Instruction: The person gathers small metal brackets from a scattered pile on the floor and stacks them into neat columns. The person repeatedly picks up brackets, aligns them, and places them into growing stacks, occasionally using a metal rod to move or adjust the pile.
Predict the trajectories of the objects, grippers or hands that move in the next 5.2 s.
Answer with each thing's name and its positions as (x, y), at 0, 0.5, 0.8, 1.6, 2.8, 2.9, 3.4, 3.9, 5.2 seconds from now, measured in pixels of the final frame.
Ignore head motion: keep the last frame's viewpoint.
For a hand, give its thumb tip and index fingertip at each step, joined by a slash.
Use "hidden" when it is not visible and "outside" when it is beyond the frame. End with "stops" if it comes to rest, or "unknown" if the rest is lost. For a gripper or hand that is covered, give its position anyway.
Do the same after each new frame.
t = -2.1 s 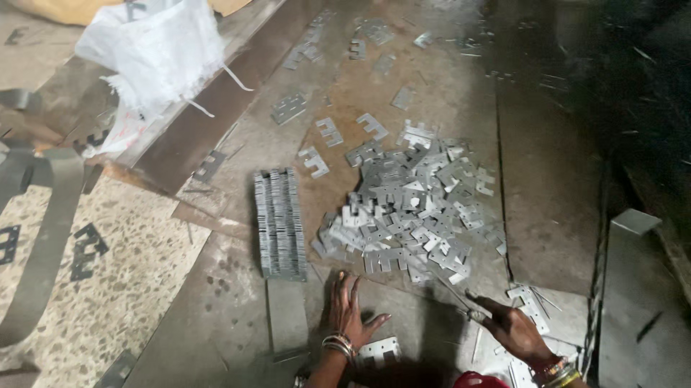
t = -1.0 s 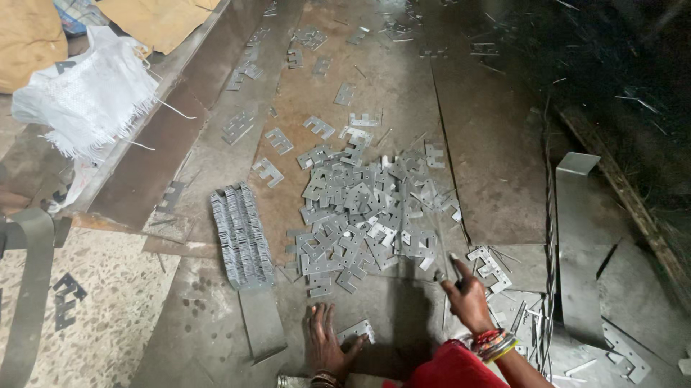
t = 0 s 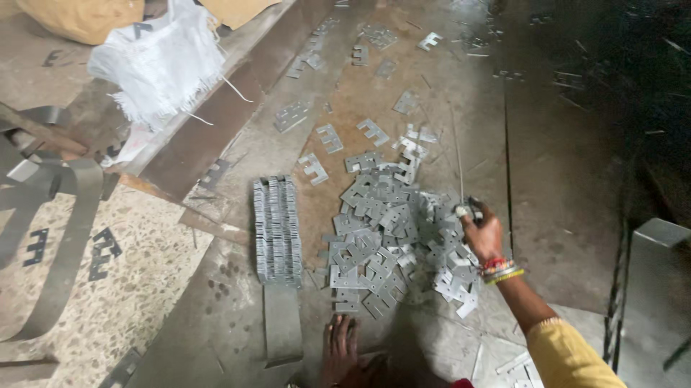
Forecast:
two-pronged metal rod: (458, 172) (435, 201) (447, 238) (323, 143) (359, 201) (371, 220) (410, 278) (452, 314) (475, 212)
pile of E-shaped metal brackets: (399, 232) (406, 233) (407, 236) (401, 239) (403, 242) (405, 246) (412, 244) stops
E-shaped metal bracket: (313, 168) (313, 168) (313, 168) (313, 168) (291, 184) (292, 193) (293, 240) stops
right hand: (461, 216)/(473, 202) (445, 257)/(448, 239) (471, 311)/(479, 287) (363, 188)/(363, 175) (401, 256)/(403, 241) (416, 272)/(417, 254) (479, 348)/(478, 321) (489, 358)/(493, 342) (474, 286)/(485, 266)

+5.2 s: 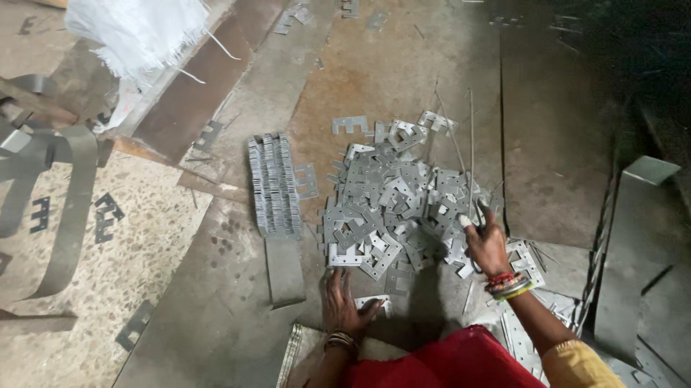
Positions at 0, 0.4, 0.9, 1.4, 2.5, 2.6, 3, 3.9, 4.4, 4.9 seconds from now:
two-pronged metal rod: (468, 162) (433, 213) (402, 171) (457, 187) (629, 196) (602, 221) hidden hidden (662, 290) (662, 290)
pile of E-shaped metal brackets: (405, 199) (399, 200) (393, 200) (406, 218) outside outside outside outside outside (442, 252)
left hand: (381, 302)/(346, 269) (376, 302)/(343, 270) (377, 300)/(344, 272) (386, 305)/(355, 273) (372, 386)/(356, 323) outside/(364, 324) (498, 359)/(497, 288) outside outside (386, 280)/(370, 260)
right hand: (466, 233)/(476, 214) (441, 289)/(449, 264) (425, 240)/(427, 220) (495, 259)/(498, 229) (678, 342)/outside (648, 352)/(674, 314) (589, 380)/(599, 342) (509, 373)/(497, 335) (591, 354)/(568, 321) (492, 254)/(482, 231)

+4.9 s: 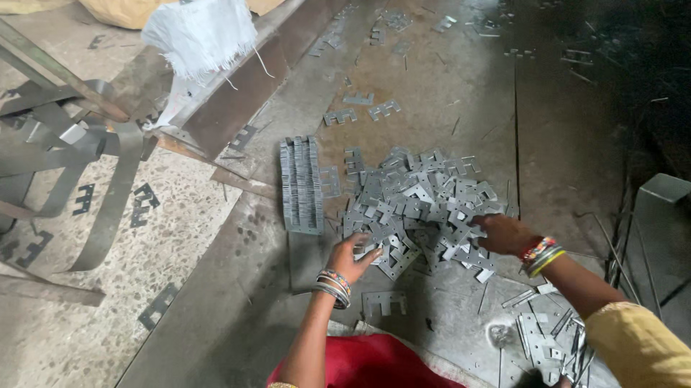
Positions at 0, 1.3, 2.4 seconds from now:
handful of E-shaped metal brackets: hidden (403, 248) (379, 264)
left hand: (382, 253)/(370, 238) (365, 242)/(387, 255) (370, 245)/(380, 249)
right hand: (477, 241)/(469, 222) (424, 251)/(417, 236) (419, 260)/(403, 241)

